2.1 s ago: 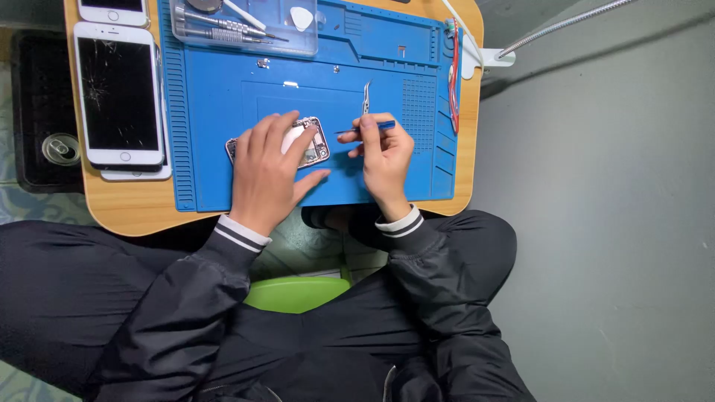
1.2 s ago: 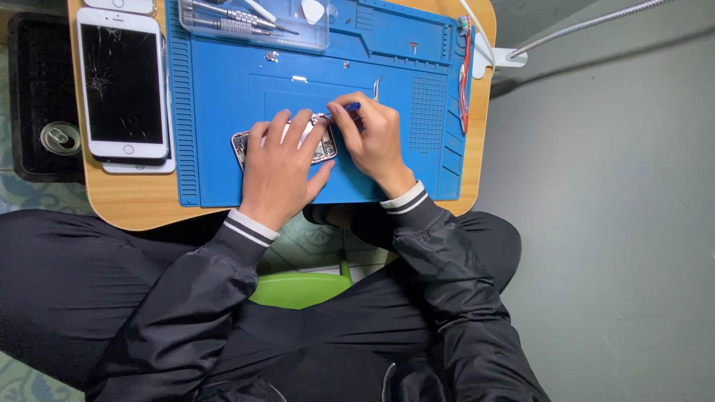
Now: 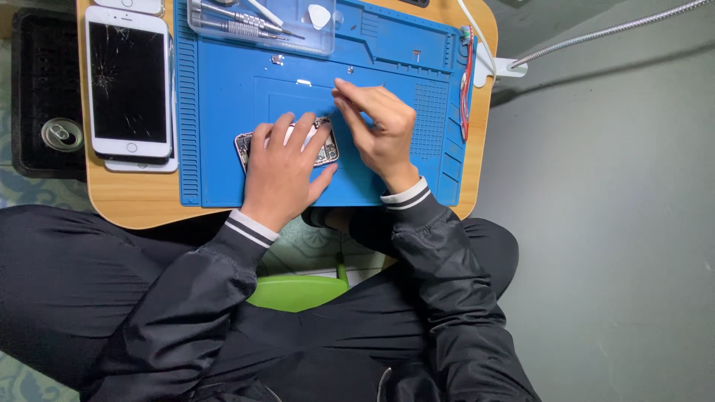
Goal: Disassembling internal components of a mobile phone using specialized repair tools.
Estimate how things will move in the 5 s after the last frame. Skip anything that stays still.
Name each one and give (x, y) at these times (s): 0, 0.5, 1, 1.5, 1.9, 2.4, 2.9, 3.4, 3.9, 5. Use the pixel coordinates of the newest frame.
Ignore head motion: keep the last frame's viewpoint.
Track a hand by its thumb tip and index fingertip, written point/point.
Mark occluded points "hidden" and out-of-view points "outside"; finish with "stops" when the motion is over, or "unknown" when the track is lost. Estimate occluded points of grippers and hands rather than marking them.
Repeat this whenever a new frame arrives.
opened phone chassis: (288, 147) (286, 145) (286, 144) (286, 144) (287, 142) (286, 143) (285, 140) (283, 140) (294, 136) (304, 138)
blue-handled screwdriver: hidden hidden (337, 101) (347, 111) (366, 93) (369, 101) (323, 14) outside outside outside
left hand: (335, 160)/(326, 126) (330, 161)/(323, 125) (330, 156)/(324, 124) (331, 155)/(323, 126) (328, 155)/(323, 119) (331, 154)/(326, 122) (327, 150)/(321, 114) (324, 153)/(316, 112) (313, 154)/(312, 111) (316, 155)/(309, 125)
right hand: (335, 97)/(331, 82) (329, 102)/(327, 95) (330, 100)/(328, 83) (331, 101)/(333, 83) (358, 100)/(373, 67) (363, 98)/(364, 95) (329, 28)/(327, 10) outside (310, 17)/(304, 3) (284, 49)/(284, 44)

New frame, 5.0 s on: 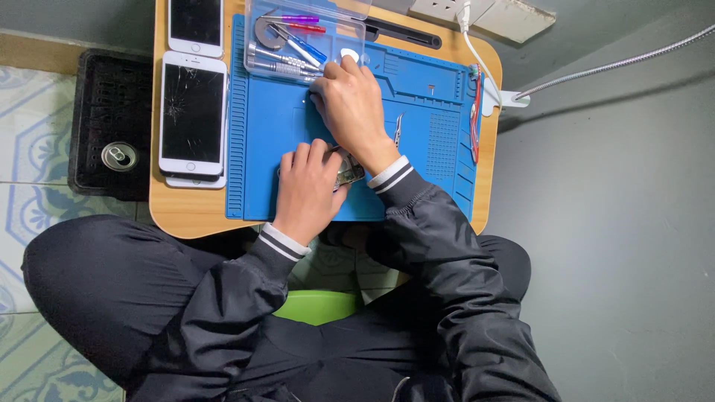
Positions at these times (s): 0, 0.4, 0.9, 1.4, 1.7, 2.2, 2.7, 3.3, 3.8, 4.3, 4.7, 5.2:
opened phone chassis: (333, 169) (334, 170) (333, 172) (336, 173) (335, 171) (334, 178) (349, 180) (359, 188) stops
small metal bracket: hidden hidden (355, 90) (399, 153) (395, 155) (388, 158) (383, 162) (368, 151) hidden hidden hidden hidden
left hand: (343, 184)/(338, 157) (342, 184)/(337, 163) (346, 185)/(344, 143) (352, 188)/(338, 151) (355, 178)/(332, 147) (316, 165)/(315, 155) (330, 178)/(336, 164) (351, 181)/(350, 163) (352, 180)/(356, 156) stops
right hand: (319, 93)/(319, 89) (318, 92)/(322, 88) (359, 95)/(358, 87) (404, 156)/(404, 157) (392, 158)/(391, 158) (393, 162)/(395, 160) (391, 161)/(394, 164) (371, 149)/(376, 152) stops

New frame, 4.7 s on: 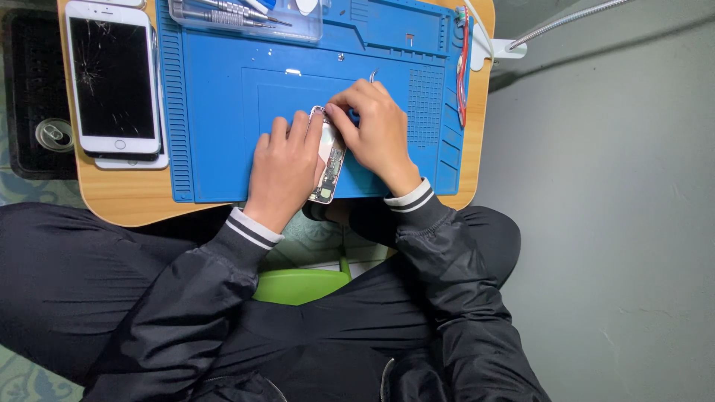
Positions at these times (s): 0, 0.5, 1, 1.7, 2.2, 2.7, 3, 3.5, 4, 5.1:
curved metal tweezers: (373, 77) (373, 77) (373, 77) (373, 77) (373, 77) (373, 77) (373, 77) (380, 88) (402, 88) (353, 129)
right hand: (329, 107)/(333, 110) (330, 109)/(335, 112) (330, 110)/(333, 112) (329, 116)/(326, 112) (332, 120)/(322, 117) (345, 112)/(322, 113) (375, 92)/(375, 74) (381, 114)/(375, 111) (386, 81)/(381, 86) (337, 120)/(324, 115)

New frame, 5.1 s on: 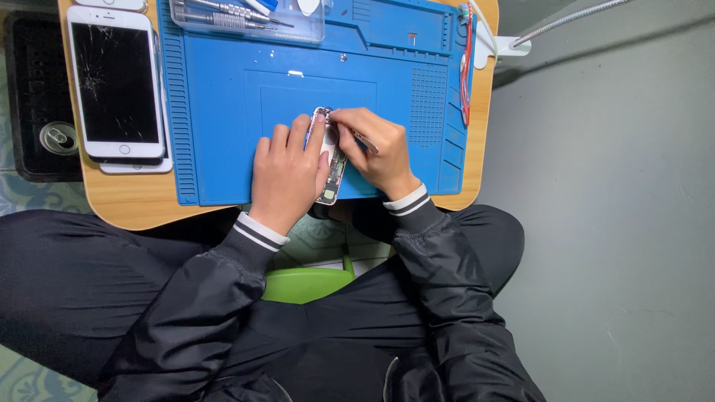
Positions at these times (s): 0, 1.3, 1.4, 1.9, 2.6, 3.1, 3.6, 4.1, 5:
curved metal tweezers: (356, 134) (358, 128) (358, 129) (373, 114) (355, 83) (310, 54) (310, 54) (399, 95) (383, 131)
left hand: (324, 149)/(320, 115) (323, 152)/(320, 115) (325, 152)/(321, 115) (319, 153)/(320, 114) (317, 150)/(316, 111) (320, 150)/(314, 124) (321, 150)/(315, 124) (324, 147)/(322, 116) (329, 143)/(330, 148)
right hand: (340, 122)/(327, 116) (344, 120)/(330, 115) (344, 120)/(328, 113) (359, 106)/(349, 104) (336, 82)/(337, 73) (294, 54)/(292, 52) (294, 54)/(292, 52) (382, 89)/(374, 93) (364, 132)/(358, 136)

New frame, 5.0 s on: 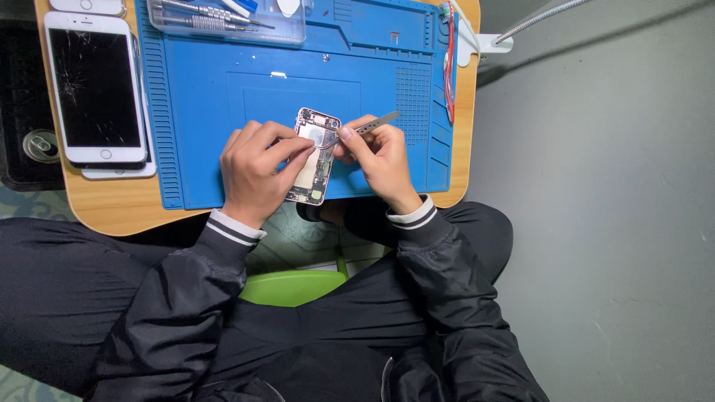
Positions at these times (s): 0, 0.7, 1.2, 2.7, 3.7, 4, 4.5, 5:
curved metal tweezers: (362, 128) (356, 158) (352, 157) (343, 121) (375, 105) (360, 116) (333, 137) (332, 139)
left hand: (309, 143)/(309, 147) (304, 136)/(301, 135) (304, 137)/(301, 134) (303, 145)/(305, 115) (299, 119)/(295, 115) (300, 111)/(296, 113) (268, 111)/(268, 110) (299, 136)/(287, 120)
right hand: (344, 131)/(339, 134) (327, 149)/(327, 148) (326, 149)/(326, 150) (329, 117)/(325, 116) (363, 98)/(358, 97) (341, 115)/(341, 108) (319, 134)/(313, 122) (317, 128)/(306, 122)

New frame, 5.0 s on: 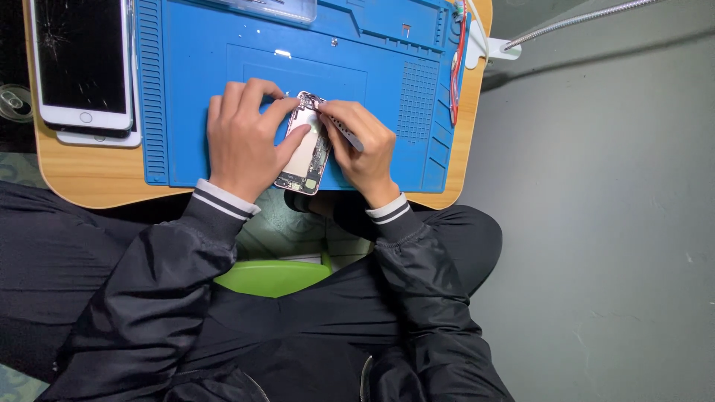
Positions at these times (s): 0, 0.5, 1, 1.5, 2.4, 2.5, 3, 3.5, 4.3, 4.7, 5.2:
curved metal tweezers: (340, 126) (338, 128) (337, 128) (338, 125) (386, 105) (392, 100) (388, 98) (385, 100) (364, 111) (359, 113) (354, 114)
left hand: (304, 121)/(294, 103) (305, 118)/(294, 102) (305, 118)/(295, 102) (295, 108)/(290, 89) (282, 100)/(277, 86) (282, 98)/(281, 92) (279, 80)/(279, 82) (299, 95)/(303, 90) (298, 102)/(300, 96) stops
right hand: (325, 113)/(315, 107) (321, 116)/(313, 110) (322, 115)/(313, 111) (322, 115)/(313, 111) (368, 98)/(368, 86) (371, 93)/(374, 81) (368, 95)/(373, 81) (366, 96)/(369, 82) (345, 108)/(346, 96) (342, 111)/(342, 102) (337, 112)/(337, 101)

